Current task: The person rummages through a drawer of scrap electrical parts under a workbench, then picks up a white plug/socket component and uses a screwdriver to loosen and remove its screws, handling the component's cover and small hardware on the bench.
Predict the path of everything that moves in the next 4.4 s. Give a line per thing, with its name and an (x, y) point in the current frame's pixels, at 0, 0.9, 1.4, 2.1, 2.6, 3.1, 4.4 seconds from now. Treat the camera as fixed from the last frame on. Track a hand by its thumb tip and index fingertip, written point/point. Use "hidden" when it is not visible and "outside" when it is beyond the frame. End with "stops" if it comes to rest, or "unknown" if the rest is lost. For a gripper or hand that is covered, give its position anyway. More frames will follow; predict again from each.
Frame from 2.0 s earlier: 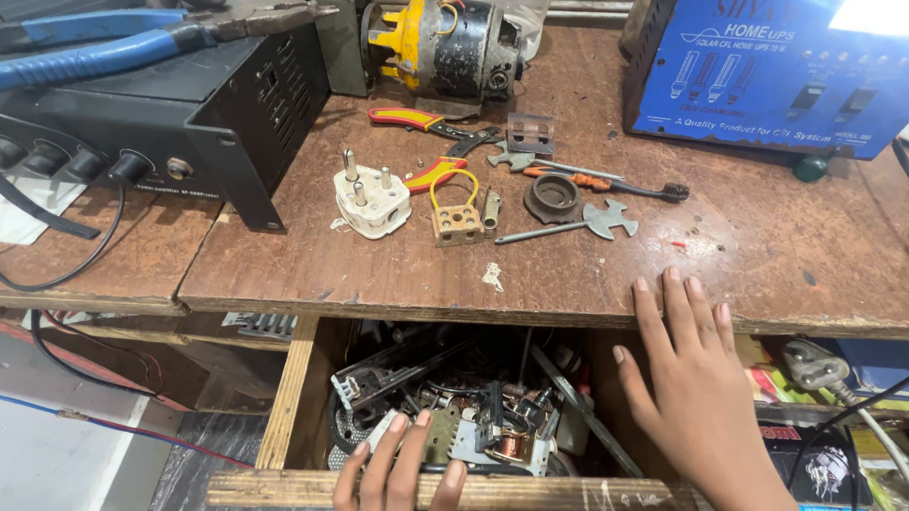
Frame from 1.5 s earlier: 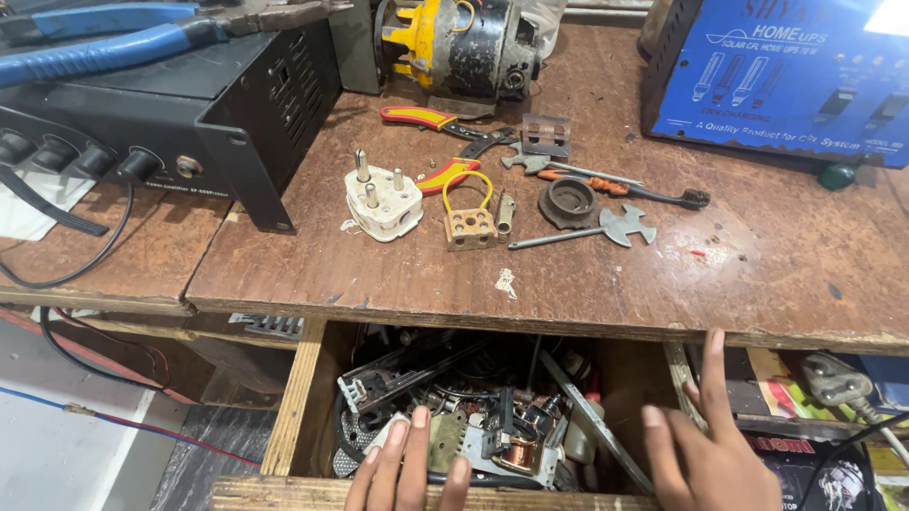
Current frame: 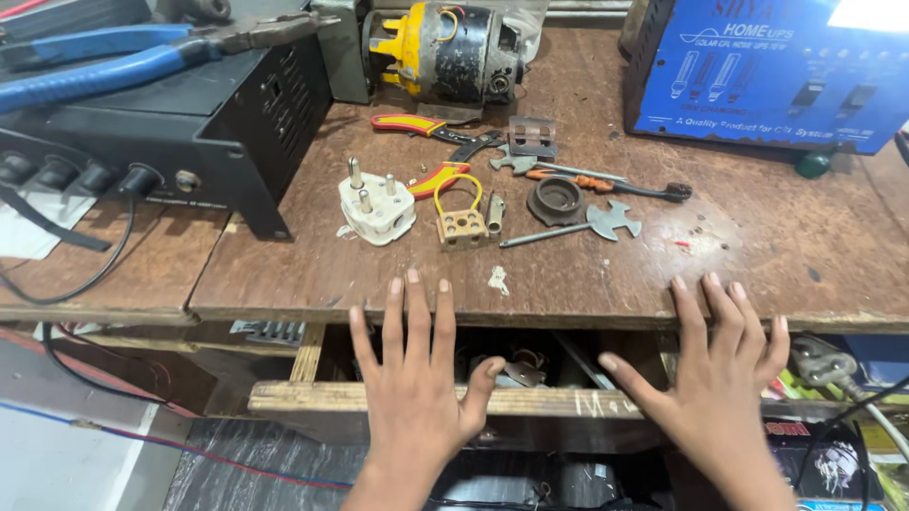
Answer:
wooden drawer of scrap parts: (476, 390) (497, 406) (511, 401) hidden hidden hidden hidden
white three-pin plug: (376, 207) (376, 207) (376, 207) (376, 207) (376, 207) (376, 207) (412, 197)
steel screwdriver with flat spanner head: (582, 227) (582, 227) (582, 227) (582, 227) (582, 227) (582, 227) (605, 356)
left hand: (499, 364)/(441, 291) (511, 354)/(464, 321) (530, 366)/(468, 334) (520, 414)/(474, 381) unknown
right hand: (613, 370)/(687, 288) (661, 402)/(734, 327) (712, 378)/(731, 335) (700, 384)/(718, 372) (652, 375)/(665, 364) (652, 387)/(655, 375) (646, 341)/(663, 317)

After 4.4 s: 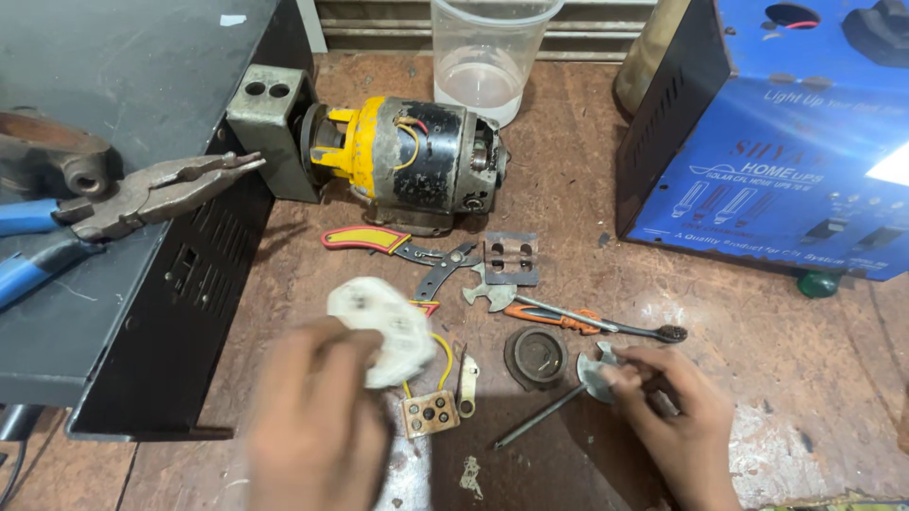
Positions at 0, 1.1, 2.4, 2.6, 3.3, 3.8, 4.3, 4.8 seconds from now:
white three-pin plug: (384, 329) (646, 357) (650, 349) (647, 349) (648, 344) (648, 345) (643, 347) (643, 352)
round dark brown cap: (535, 356) hidden (306, 244) (338, 264) (339, 271) (340, 277) (493, 329) (594, 285)
left hand: (358, 390)/(373, 346) (507, 356)/(517, 291) (330, 291)/(339, 223) (350, 293)/(356, 232) (355, 297)/(356, 237) (317, 260)/(354, 261) (492, 313)/(491, 279) (568, 274)/(576, 253)
right hand: (613, 376)/(630, 353) (602, 373)/(661, 309) (616, 364)/(661, 310) (615, 364)/(660, 310) (613, 358)/(659, 306) (611, 359)/(661, 306) (600, 360)/(658, 302) (587, 359)/(661, 307)

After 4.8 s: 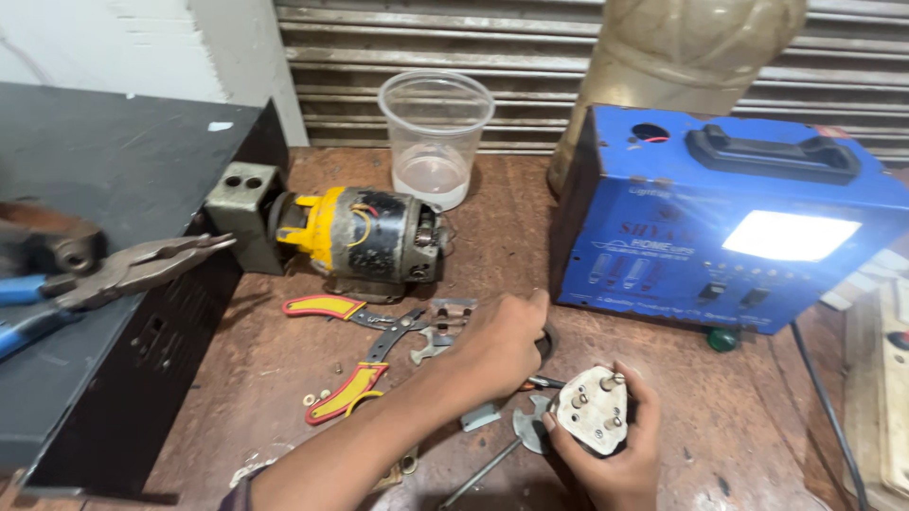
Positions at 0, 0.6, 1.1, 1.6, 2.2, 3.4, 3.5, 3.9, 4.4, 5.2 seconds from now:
white three-pin plug: (595, 410) (581, 413) (568, 425) (572, 436) (574, 450) (555, 456) (556, 455) (556, 457) (551, 443) (571, 433)
dark slotted metal plate: (453, 315) (453, 315) (453, 315) (470, 323) (529, 387) (541, 386) (543, 386) (546, 386) (495, 327) (470, 329)
left hand: (525, 338)/(532, 317) (447, 311)/(455, 296) (399, 345)/(397, 329) (470, 345)/(477, 314) (501, 404)/(527, 385) (522, 420)/(527, 387) (522, 423)/(529, 389) (524, 421)/(534, 378) (476, 356)/(481, 326) (445, 344)/(460, 315)
right hand: (548, 423)/(613, 367) (544, 428)/(594, 368) (539, 449)/(576, 378) (541, 461)/(575, 384) (555, 469)/(573, 403) (520, 487)/(553, 413) (522, 487)/(552, 414) (524, 488)/(553, 414) (519, 472)/(553, 398) (532, 455)/(577, 389)

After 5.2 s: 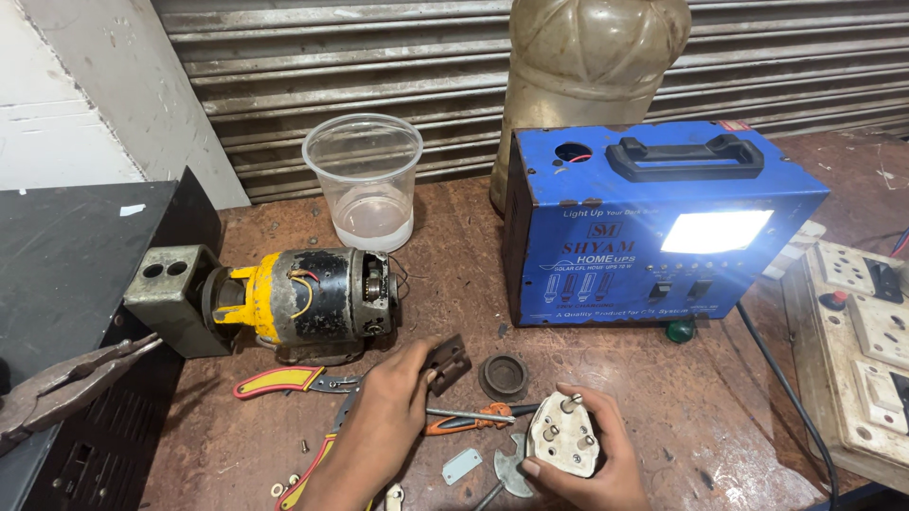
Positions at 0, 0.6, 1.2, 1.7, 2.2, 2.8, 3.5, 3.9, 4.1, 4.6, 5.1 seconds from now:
white three-pin plug: (565, 434) (569, 429) (559, 433) (564, 426) (565, 420) (578, 413) (573, 415) stops
steel screwdriver with flat spanner head: (501, 483) (501, 483) (493, 481) (466, 470) (432, 400) (462, 451) (474, 447) stops
steel screwdriver with flat spanner head: (445, 413) (445, 413) (445, 413) (445, 413) (445, 413) (445, 413) (439, 406) (438, 412) (391, 378) (131, 214) (137, 206)
left hand: (426, 375)/(436, 342) (464, 414)/(456, 399) (463, 481)/(461, 489) (431, 483)/(433, 460) (404, 407)/(411, 384) (436, 463)/(439, 423) (400, 423)/(423, 357) (402, 413)/(420, 369) (346, 365)/(374, 325) (114, 185)/(107, 166) (149, 185)/(125, 159)
right hand: (532, 465)/(563, 390) (537, 456)/(568, 383) (528, 465)/(555, 383) (535, 457)/(560, 380) (537, 449)/(557, 377) (545, 436)/(570, 372) (543, 439)/(565, 374) (544, 437)/(565, 372) (545, 437)/(566, 373) (543, 433)/(563, 369) (537, 436)/(559, 372)

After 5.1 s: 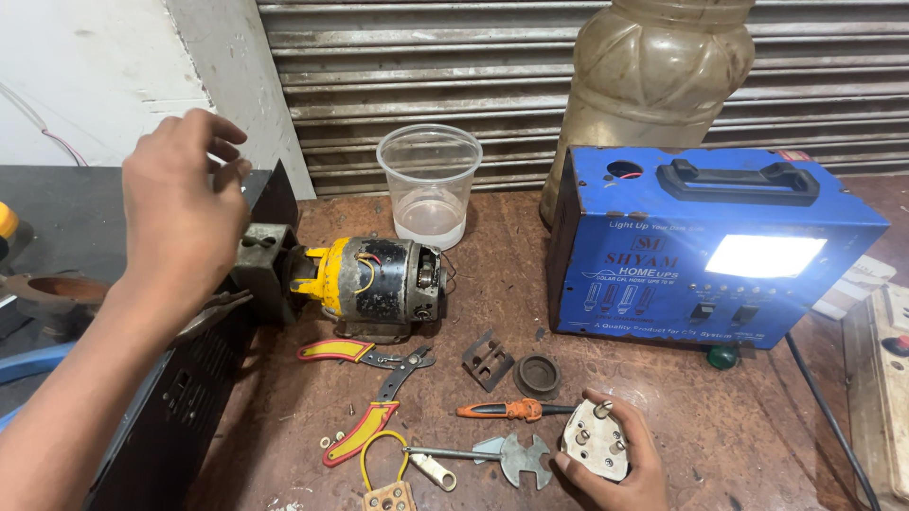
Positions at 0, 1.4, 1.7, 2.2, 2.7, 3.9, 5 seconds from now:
white three-pin plug: (596, 440) (596, 445) (591, 442) (558, 463) (569, 474) (562, 487) hidden
steel screwdriver with flat spanner head: (496, 456) (530, 467) (508, 465) (531, 367) (550, 425) hidden hidden
steel screwdriver with flat spanner head: (237, 187) (239, 234) stops
left hand: (241, 175)/(226, 152) (498, 474)/(509, 441) (470, 482)/(496, 440) (510, 400)/(510, 374) (564, 437)/(543, 415) (560, 475)/(590, 446) outside
right hand: (563, 458)/(592, 397) (565, 467)/(593, 399) (559, 469)/(590, 398) (528, 493)/(564, 407) (533, 489)/(560, 424) (531, 508)/(553, 433) (547, 488)/(549, 433)

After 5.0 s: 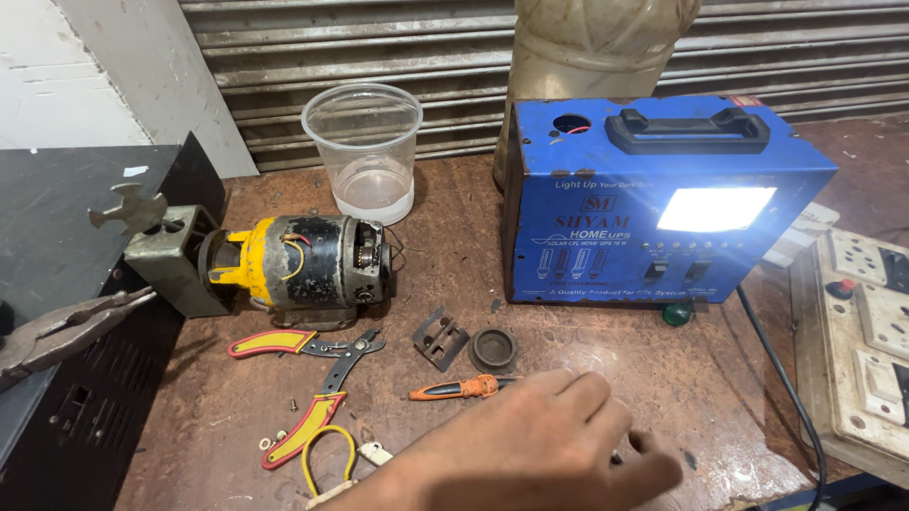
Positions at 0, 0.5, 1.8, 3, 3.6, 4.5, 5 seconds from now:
steel screwdriver with flat spanner head: hidden (541, 383) (552, 388) (560, 375) (579, 392) (567, 371) (557, 378)
left hand: (615, 488)/(624, 463) (597, 423)/(595, 365) (541, 408)/(555, 387) (571, 390)/(545, 388) (568, 404)/(559, 396) (590, 395)/(565, 375) (578, 401)/(559, 387)
right hand: (518, 446)/(517, 395) (525, 426)/(531, 380) (518, 438)/(534, 399) (523, 451)/(544, 386) (523, 449)/(533, 395) (522, 449)/(537, 380) (531, 458)/(544, 389)

